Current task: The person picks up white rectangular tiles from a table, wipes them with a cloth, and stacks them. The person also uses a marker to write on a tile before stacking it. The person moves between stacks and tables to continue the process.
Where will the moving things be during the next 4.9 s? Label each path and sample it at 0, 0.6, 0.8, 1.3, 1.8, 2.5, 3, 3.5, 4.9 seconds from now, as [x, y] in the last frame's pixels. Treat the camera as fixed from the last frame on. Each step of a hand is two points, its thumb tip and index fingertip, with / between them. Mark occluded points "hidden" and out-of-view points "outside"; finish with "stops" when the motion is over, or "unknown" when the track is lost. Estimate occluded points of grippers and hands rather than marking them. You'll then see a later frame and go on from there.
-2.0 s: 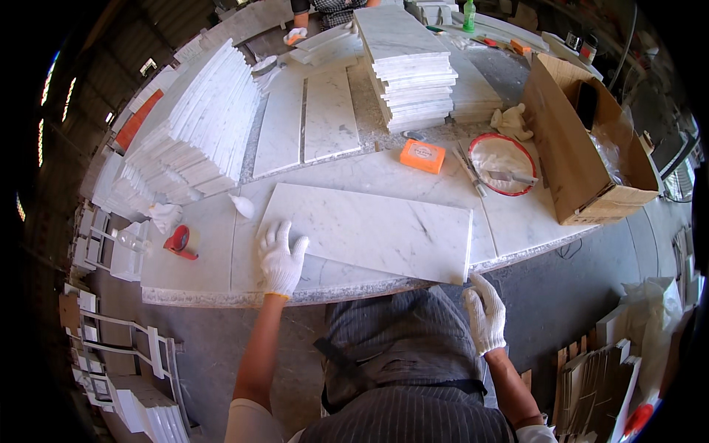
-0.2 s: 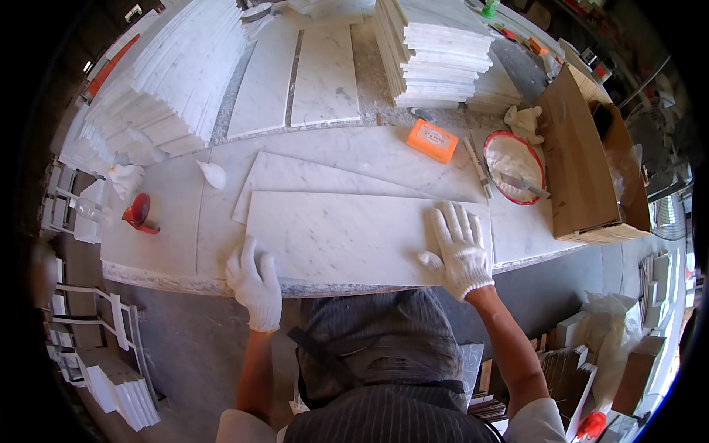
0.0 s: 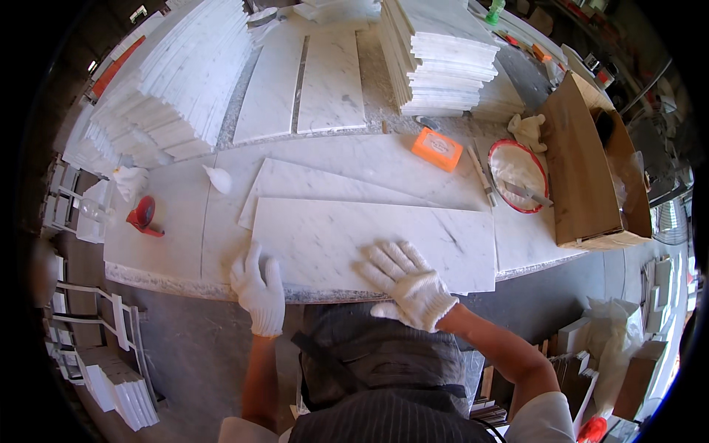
left hand: [270, 263]/[256, 247] [284, 246]/[278, 234] stops
right hand: [377, 304]/[371, 256] [433, 223]/[425, 204] [443, 202]/[435, 180] [445, 192]/[432, 172] [445, 195]/[434, 175] [435, 220]/[423, 204] [432, 232]/[420, 220] [436, 225]/[423, 209] [438, 211]/[424, 194]

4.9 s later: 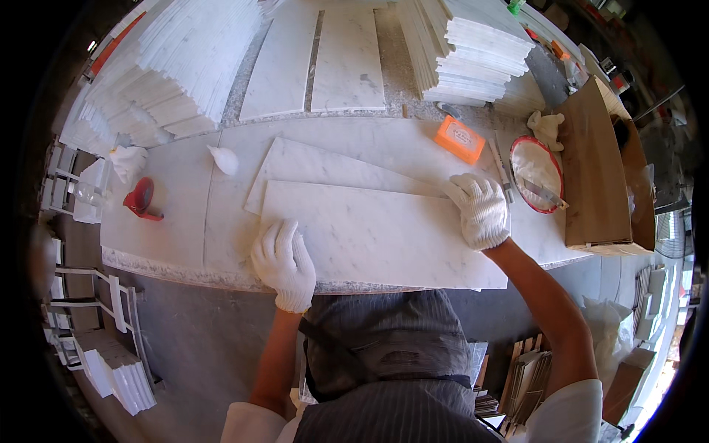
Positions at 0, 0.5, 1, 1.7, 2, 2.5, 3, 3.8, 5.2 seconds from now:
white marble tile with a dark streak: [380, 236] [380, 236] [380, 236] [386, 234] [385, 232] [376, 247] [375, 255] [340, 265] [223, 229]
left hand: [296, 234]/[292, 222] [294, 234]/[291, 222] [294, 231]/[292, 220] [396, 320]/[397, 307] [402, 325]/[401, 312] [377, 299]/[386, 292] [378, 277]/[393, 266] [369, 306]/[369, 298] [245, 275]/[245, 254]
right hand: [456, 203]/[444, 185] [457, 192]/[448, 175] [447, 228]/[444, 209] [504, 284]/[485, 286] [499, 270]/[485, 282] [496, 293]/[481, 304] [493, 319]/[476, 320] [486, 293]/[464, 305] [485, 168]/[457, 174]

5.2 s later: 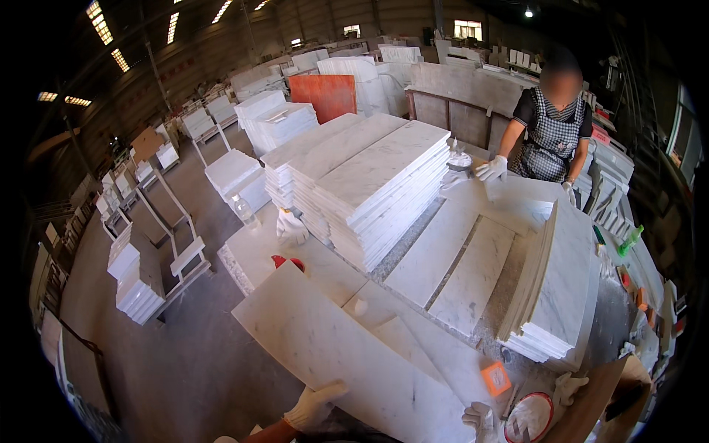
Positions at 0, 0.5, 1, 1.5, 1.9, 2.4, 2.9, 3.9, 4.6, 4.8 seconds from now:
white marble tile with a dark streak: [346, 360] [314, 316] [228, 272] [214, 242] [244, 215] [258, 177] [274, 160] [312, 140] stops
left hand: [344, 388]/[348, 377] [307, 353]/[318, 343] [223, 280]/[233, 277] [208, 241]/[215, 241] [222, 216]/[227, 216] [247, 166]/[253, 168] [272, 147]/[273, 152] [312, 125]/[309, 129] [271, 174]/[277, 160] [272, 173]/[276, 160]
right hand: [489, 405]/[476, 398] [393, 373]/[400, 355] [285, 319]/[294, 325] [254, 292]/[266, 291] [259, 271]/[264, 270] [245, 220]/[251, 223] [246, 189]/[259, 190] [286, 156]/[292, 166] [291, 156]/[303, 155] [280, 146]/[290, 147]

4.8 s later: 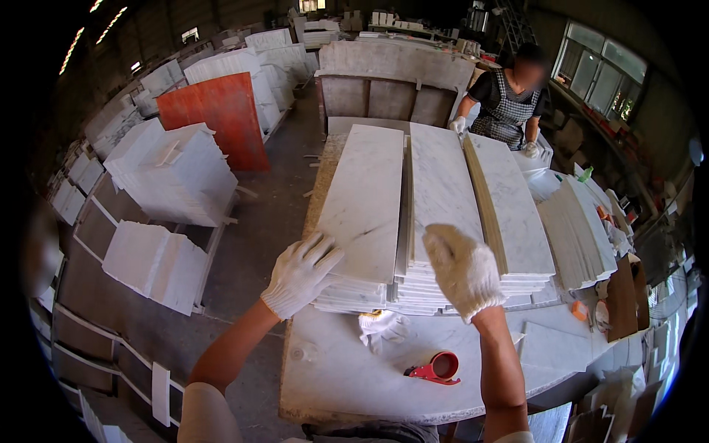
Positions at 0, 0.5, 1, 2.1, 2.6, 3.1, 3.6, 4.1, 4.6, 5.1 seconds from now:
left hand: [331, 277]/[338, 253] [341, 280]/[340, 250] [351, 316]/[351, 302] [399, 423]/[408, 413] [403, 425]/[406, 419] [427, 434]/[432, 425] outside [500, 429]/[498, 421] [508, 383]/[517, 370] [514, 377]/[519, 370]
right hand: [430, 242]/[432, 235] [410, 395]/[408, 390] [382, 415]/[379, 403] [377, 421]/[376, 413] [379, 423]/[380, 417] [385, 426]/[385, 423] [485, 442]/[481, 436] [529, 416]/[532, 407] [529, 355]/[535, 341] [575, 348]/[582, 344]

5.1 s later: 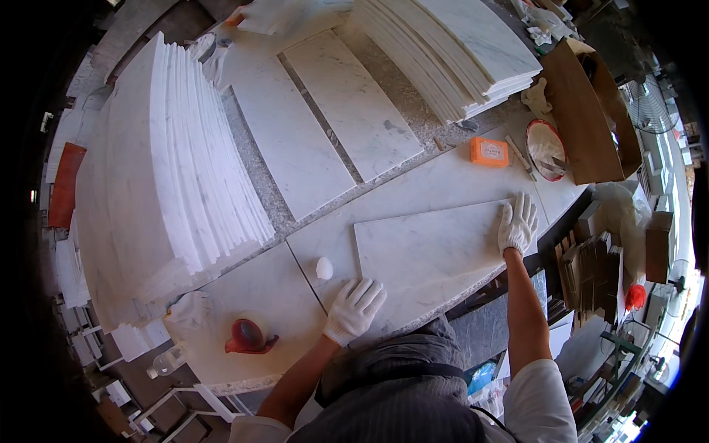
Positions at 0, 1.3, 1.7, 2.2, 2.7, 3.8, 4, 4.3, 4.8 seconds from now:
white marble tile with faint veins: [441, 243] [441, 243] [441, 243] [441, 243] [441, 243] [452, 250] [453, 249] [453, 245] [422, 270]
left hand: [378, 304]/[383, 293] [361, 318]/[359, 306] [379, 302]/[379, 290] [376, 300]/[374, 288] [397, 291]/[394, 279] [410, 305]/[413, 303] [411, 288]/[424, 285] [413, 272]/[423, 263] [413, 326]/[420, 318]
right hand: [508, 208]/[522, 195] [437, 256]/[431, 229] [458, 238]/[463, 212] [499, 225]/[505, 203] [478, 269]/[480, 247] [534, 246]/[525, 252] [538, 246]/[529, 252] [540, 248]/[528, 249] [512, 233]/[503, 218]

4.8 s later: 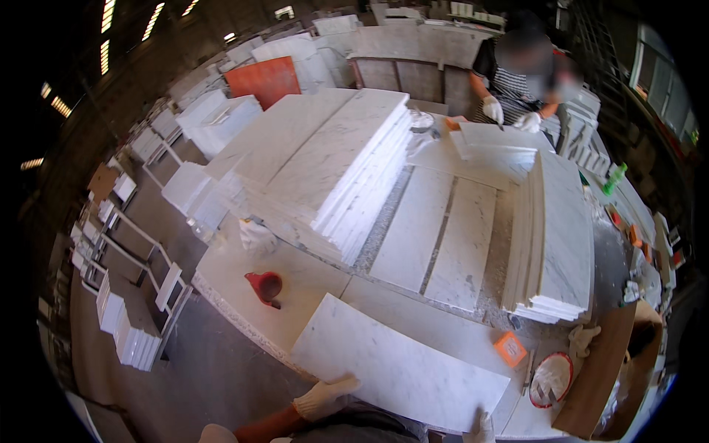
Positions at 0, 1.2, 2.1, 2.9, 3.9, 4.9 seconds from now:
white marble tile with faint veins: [397, 371] [199, 336] [179, 210] [245, 152] [261, 137] [252, 138]
left hand: [356, 383]/[364, 386] [144, 338]/[155, 322] [144, 184]/[159, 180] [221, 152]/[227, 155] [247, 133]/[249, 138] [215, 184]/[221, 160]
right hand: [472, 414]/[478, 402] [277, 333]/[282, 323] [202, 275]/[208, 271] [219, 180]/[228, 180] [222, 171]/[227, 179] [222, 198]/[235, 191]

